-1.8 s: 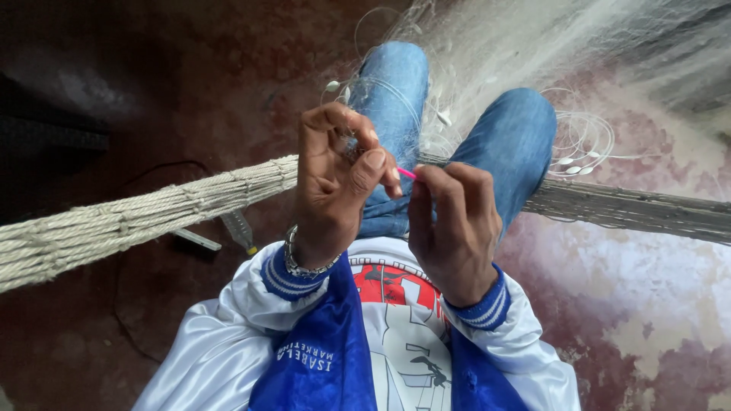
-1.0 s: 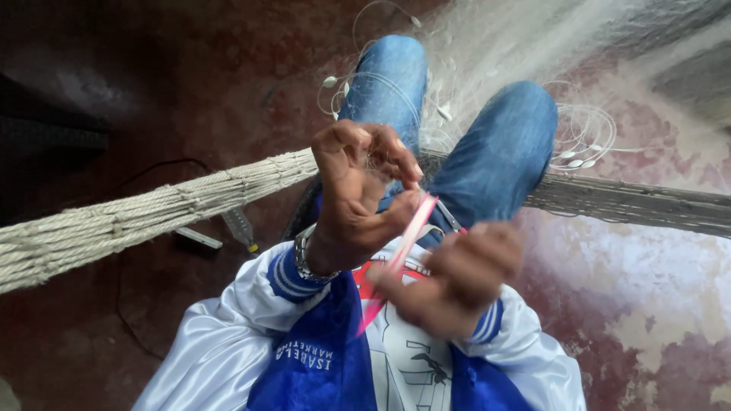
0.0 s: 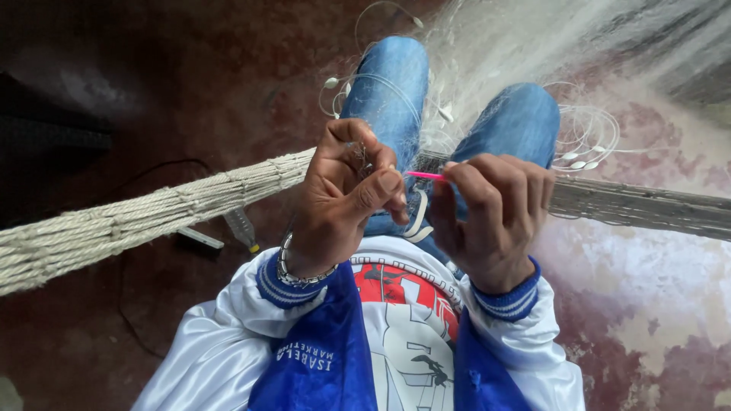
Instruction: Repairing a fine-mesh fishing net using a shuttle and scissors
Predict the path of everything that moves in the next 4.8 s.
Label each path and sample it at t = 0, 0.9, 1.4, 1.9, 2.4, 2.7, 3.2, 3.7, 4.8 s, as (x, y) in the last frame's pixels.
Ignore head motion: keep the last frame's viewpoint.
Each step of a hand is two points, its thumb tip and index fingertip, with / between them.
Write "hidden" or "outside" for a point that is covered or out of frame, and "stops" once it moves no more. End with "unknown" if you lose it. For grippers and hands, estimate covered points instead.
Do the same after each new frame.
pink netting shuttle: (434, 177) (524, 240) (644, 250) (617, 245) (622, 212) (624, 199) (589, 249) (346, 294) (400, 174)
white fine-mesh fishing net: (508, 48) (504, 46) (508, 49) (507, 48) (501, 47) (500, 46) (499, 44) (499, 40) (489, 47)
left hand: (395, 176)/(371, 146) (403, 190)/(367, 143) (404, 195)/(349, 142) (412, 193)/(348, 161) (398, 203)/(358, 183) (403, 210)/(361, 182) (399, 185)/(349, 148) (390, 180)/(341, 115) (375, 176)/(344, 122)
right hand: (443, 178)/(451, 172) (545, 271)/(519, 241) (703, 276)/(670, 245) (675, 250)/(648, 235) (690, 208)/(671, 203) (693, 195)/(676, 185) (642, 258)/(602, 247) (357, 302)/(336, 280) (407, 174)/(411, 160)

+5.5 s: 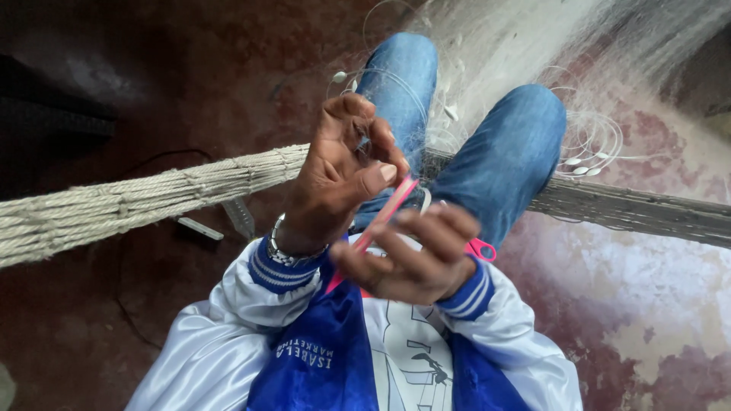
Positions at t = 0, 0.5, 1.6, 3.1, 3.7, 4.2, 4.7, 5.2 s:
pink netting shuttle: (372, 233) (354, 328) (449, 153) (408, 173) (347, 240) (431, 183) (427, 172) (405, 207)
left hand: (392, 170)/(369, 115) (396, 176)/(360, 117) (388, 152)/(358, 108) (404, 175)/(381, 136) (408, 181)/(382, 129) (391, 156)/(370, 123) (393, 161)/(377, 131) (407, 166)/(393, 138)
right hand: (338, 248)/(346, 254) (332, 312)/(334, 327) (425, 165)/(418, 157) (413, 179)/(416, 147) (333, 256)/(309, 260) (441, 195)/(434, 170) (438, 176)/(434, 167) (421, 215)/(413, 185)

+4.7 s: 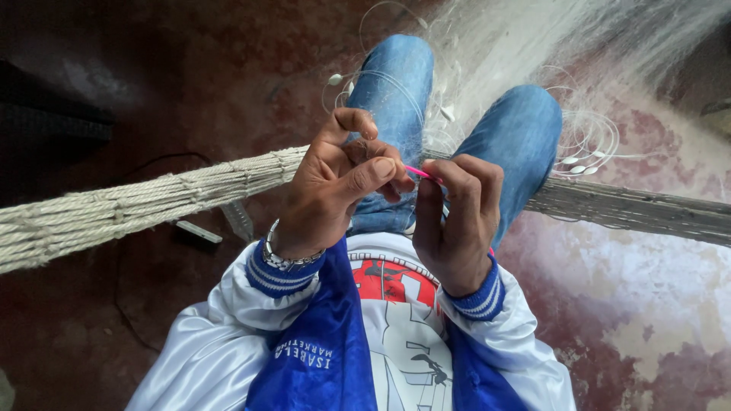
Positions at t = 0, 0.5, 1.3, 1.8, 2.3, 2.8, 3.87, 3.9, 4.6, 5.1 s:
pink netting shuttle: (423, 175) (400, 210) (487, 256) (374, 284) (488, 259) (523, 247) (433, 215) (439, 202) (410, 191) (474, 299)
left hand: (389, 164)/(372, 134) (403, 169)/(388, 141) (365, 155)/(364, 123) (385, 178)/(355, 125) (393, 174)/(352, 136) (409, 180)/(359, 156) (389, 167)/(353, 144) (389, 167)/(353, 145) (406, 177)/(374, 155) (407, 156)/(357, 135)
right hand: (433, 178)/(429, 169) (417, 217)/(408, 188) (484, 268)/(479, 258) (363, 274)/(358, 278) (511, 278)/(492, 265) (554, 255)/(536, 249) (455, 199)/(440, 194) (451, 187)/(440, 185) (422, 209)/(431, 171) (471, 304)/(484, 282)

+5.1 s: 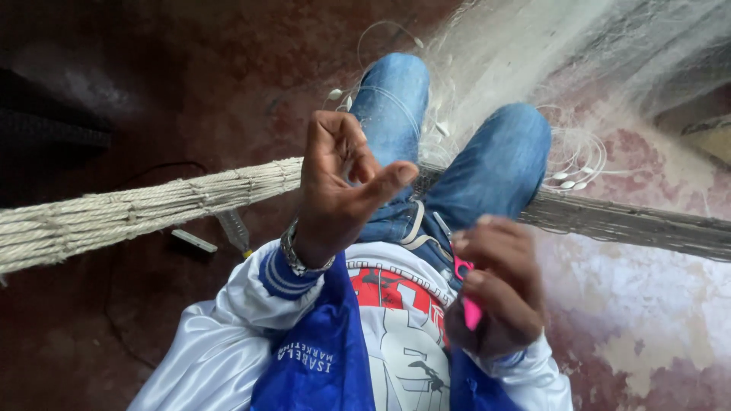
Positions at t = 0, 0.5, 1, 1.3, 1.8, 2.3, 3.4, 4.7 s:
pink netting shuttle: (469, 299) (405, 269) (429, 241) (399, 177) (366, 170) (356, 176) (386, 211) (375, 201)
pink-handled scissors: (458, 258) (458, 258) (458, 258) (458, 258) hidden hidden (459, 208) (435, 177)
white fine-mesh fishing net: (509, 57) (507, 56) (505, 56) (517, 55) (494, 51) (492, 53) (505, 68) (497, 63)
left hand: (407, 165)/(360, 144) (395, 132)/(348, 134) (372, 127)/(339, 119) (393, 180)/(374, 138) (352, 129)/(347, 116) (346, 131)/(345, 117) (380, 182)/(374, 170) (369, 170)/(365, 157)
right hand: (467, 304)/(479, 283) (403, 283)/(395, 258) (420, 258)/(415, 230) (404, 202)/(398, 184) (439, 219)/(444, 206) (447, 250)/(453, 243) (447, 200)/(450, 190) (440, 185)/(445, 176)

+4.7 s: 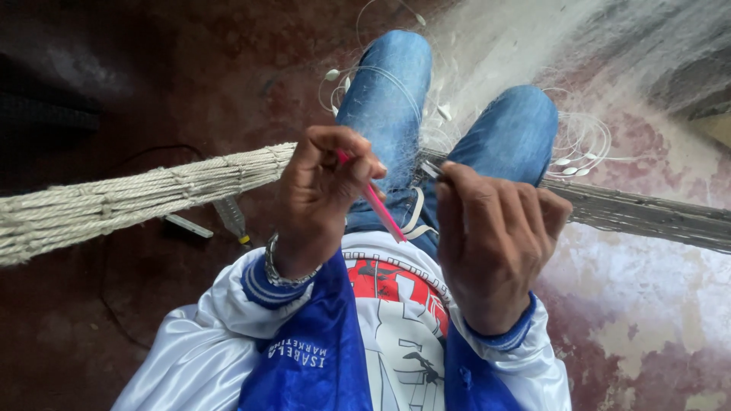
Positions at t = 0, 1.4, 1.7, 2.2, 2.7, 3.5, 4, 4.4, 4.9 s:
pink-handled scissors: (439, 175) (435, 208) (437, 208) (437, 207) (431, 200) hidden hidden hidden hidden
right hand: (443, 181)/(448, 171) (419, 195)/(422, 180) (417, 198)/(419, 181) (417, 198)/(418, 182) (417, 196)/(415, 184) (420, 176)/(423, 179) (415, 179)/(415, 176) (422, 177)/(421, 174) (450, 158)/(450, 168)

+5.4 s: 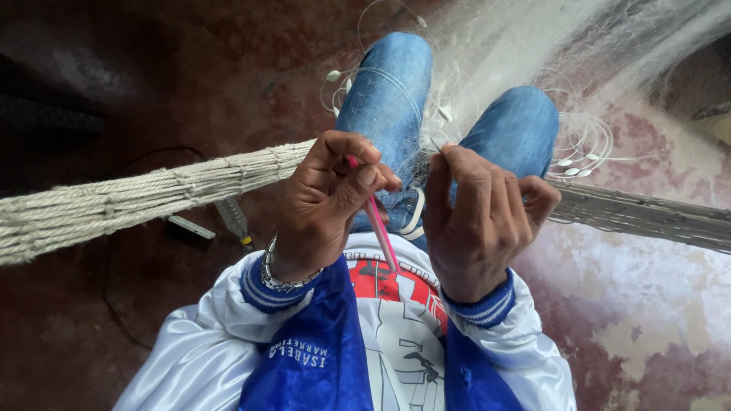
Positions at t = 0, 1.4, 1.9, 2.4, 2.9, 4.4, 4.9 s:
pink netting shuttle: (373, 213) (371, 211) (351, 167) (324, 156) (362, 178) (410, 183) (406, 208)
pink-handled scissors: (440, 151) (439, 139) (474, 202) (482, 225) (493, 259) hidden hidden
white fine-mesh fishing net: (511, 47) (507, 45) (497, 43) (505, 29) (551, 21) (518, 26) (525, 28)
left hand: (373, 170)/(371, 156) (368, 168)/(367, 152) (341, 120)/(340, 109) (303, 104)/(300, 88) (352, 136)/(349, 113) (339, 133)/(355, 124) (335, 136)/(362, 168)
right hand: (445, 147)/(447, 157) (447, 140)/(445, 141) (461, 183)/(464, 169) (441, 219)/(453, 206) (380, 213)/(383, 164) (421, 187)/(419, 164) (413, 222)/(436, 194)

